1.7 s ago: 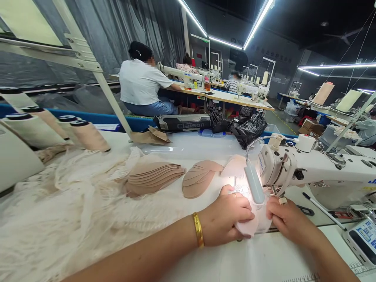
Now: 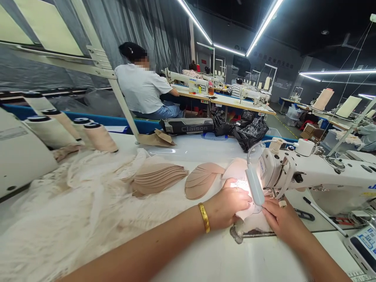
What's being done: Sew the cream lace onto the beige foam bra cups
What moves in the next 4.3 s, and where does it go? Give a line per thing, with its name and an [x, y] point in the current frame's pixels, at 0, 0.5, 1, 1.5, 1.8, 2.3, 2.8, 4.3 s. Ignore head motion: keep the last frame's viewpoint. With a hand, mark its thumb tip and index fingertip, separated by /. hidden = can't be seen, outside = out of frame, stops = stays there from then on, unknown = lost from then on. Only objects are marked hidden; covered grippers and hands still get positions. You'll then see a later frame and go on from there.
beige foam bra cup with lace: [247, 200] [250, 204] [250, 204] [251, 204] [252, 205] [244, 193] [243, 187] [228, 191]
left hand: [233, 214]/[242, 214] [233, 213]/[246, 214] [233, 215]/[246, 215] [235, 216]/[247, 213] [239, 217]/[247, 213] [248, 229]/[242, 231] [249, 212]/[244, 216] [252, 207]/[250, 210]
right hand: [266, 211]/[256, 204] [272, 204]/[268, 203] [272, 203]/[267, 202] [272, 204]/[268, 205] [271, 206]/[267, 205] [264, 223]/[261, 231] [263, 212]/[257, 214] [264, 211]/[258, 213]

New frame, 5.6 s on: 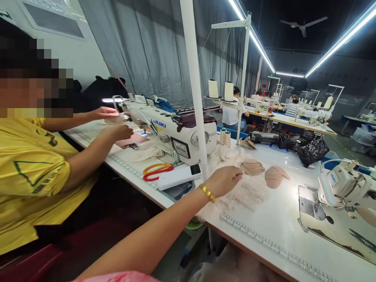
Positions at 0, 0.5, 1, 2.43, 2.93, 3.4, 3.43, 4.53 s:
cream lace piece: [235, 182] hidden hidden hidden hidden [295, 252] [295, 252] [297, 227]
black thread snips: [363, 240] [363, 240] [359, 235] hidden hidden [369, 248] stops

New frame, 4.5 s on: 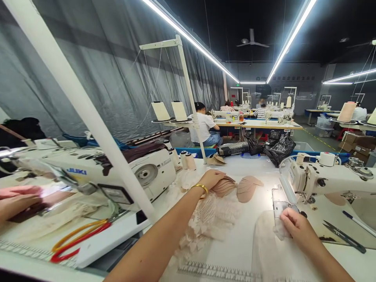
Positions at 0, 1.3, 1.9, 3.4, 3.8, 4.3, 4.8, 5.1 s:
cream lace piece: [273, 243] [275, 255] [270, 253] [279, 220] [280, 221] [282, 220] [281, 213] [271, 198]
beige foam bra cup: [223, 184] [245, 193] [266, 224] [280, 222] [282, 224] [283, 223] [283, 218] [281, 210]
left hand: [228, 173]/[226, 173] [252, 209]/[251, 216] [252, 204]/[249, 210] [276, 223]/[274, 228] [276, 221]/[274, 227] [278, 221]/[276, 228] [281, 219]/[278, 226] [283, 214]/[281, 220]
right hand: [281, 215]/[287, 226] [273, 213]/[275, 218] [279, 221]/[282, 224] [292, 223]/[283, 226] [298, 227]/[286, 228] [298, 225]/[291, 231] [296, 225]/[286, 222] [296, 220]/[286, 217]

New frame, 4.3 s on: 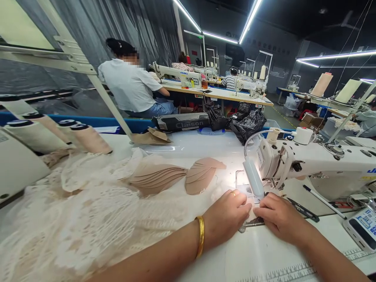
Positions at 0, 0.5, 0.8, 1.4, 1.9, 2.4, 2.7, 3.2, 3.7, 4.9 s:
cream lace piece: [249, 208] [248, 200] [238, 184] [236, 180] [238, 195] [245, 213] [218, 242] [242, 257] [245, 258] [253, 260]
beige foam bra cup: [250, 211] [250, 206] [248, 197] [249, 194] [244, 203] [249, 215] [225, 245] [248, 269] [249, 268] [252, 241]
left hand: [245, 210]/[242, 218] [248, 207]/[244, 215] [251, 202]/[248, 208] [250, 199]/[249, 198] [236, 199]/[242, 197] [235, 218]/[244, 220] [233, 276]/[248, 263] [243, 262]/[256, 240] [245, 242]/[257, 232] outside
right hand: [267, 211]/[258, 219] [264, 210]/[253, 209] [264, 205]/[254, 203] [264, 204]/[255, 203] [253, 212]/[249, 215] [254, 210]/[254, 196] [246, 243]/[252, 213] [260, 269]/[269, 213] [272, 238]/[270, 208] [259, 251]/[256, 220]

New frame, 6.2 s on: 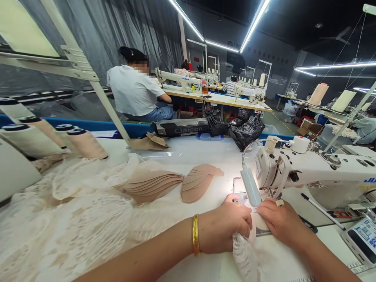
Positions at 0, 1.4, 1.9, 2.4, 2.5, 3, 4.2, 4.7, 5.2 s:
cream lace piece: [246, 247] [249, 230] [251, 224] [255, 215] [255, 215] [244, 213] [247, 203] stops
beige foam bra cup: [248, 221] [247, 219] [250, 219] [256, 217] [256, 217] [245, 218] [254, 214] stops
left hand: [242, 246]/[237, 250] [240, 216]/[236, 224] [235, 210]/[236, 220] [246, 208]/[243, 217] [246, 208]/[243, 217] [245, 232]/[245, 220] [240, 216]/[240, 224] stops
right hand: [268, 214]/[259, 220] [265, 223]/[258, 233] [268, 219]/[259, 225] [271, 206]/[263, 207] [271, 205]/[263, 207] [258, 227]/[249, 215] [269, 212]/[254, 205] [270, 203]/[264, 204] [270, 203]/[264, 202]

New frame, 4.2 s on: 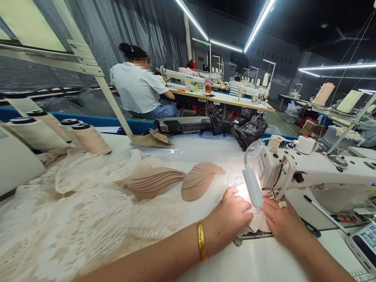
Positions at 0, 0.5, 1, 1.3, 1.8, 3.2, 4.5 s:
cream lace piece: [248, 204] [249, 204] [249, 205] [246, 201] [242, 196] [243, 198] [244, 187]
beige foam bra cup: [255, 215] [256, 214] [256, 216] [252, 211] [245, 203] [244, 191] [245, 185]
cream lace piece: hidden hidden hidden hidden hidden [84, 281] [215, 236]
left hand: [240, 216]/[241, 224] [242, 215]/[242, 222] [243, 216]/[242, 225] [244, 224]/[245, 229] [245, 217]/[242, 226] [87, 253]/[98, 260] [208, 174]/[216, 163]
right hand: [271, 213]/[255, 206] [272, 204]/[266, 205] [271, 204]/[265, 203] [270, 217]/[264, 222] [266, 216]/[259, 222] [254, 233]/[245, 229] [245, 214]/[248, 220]

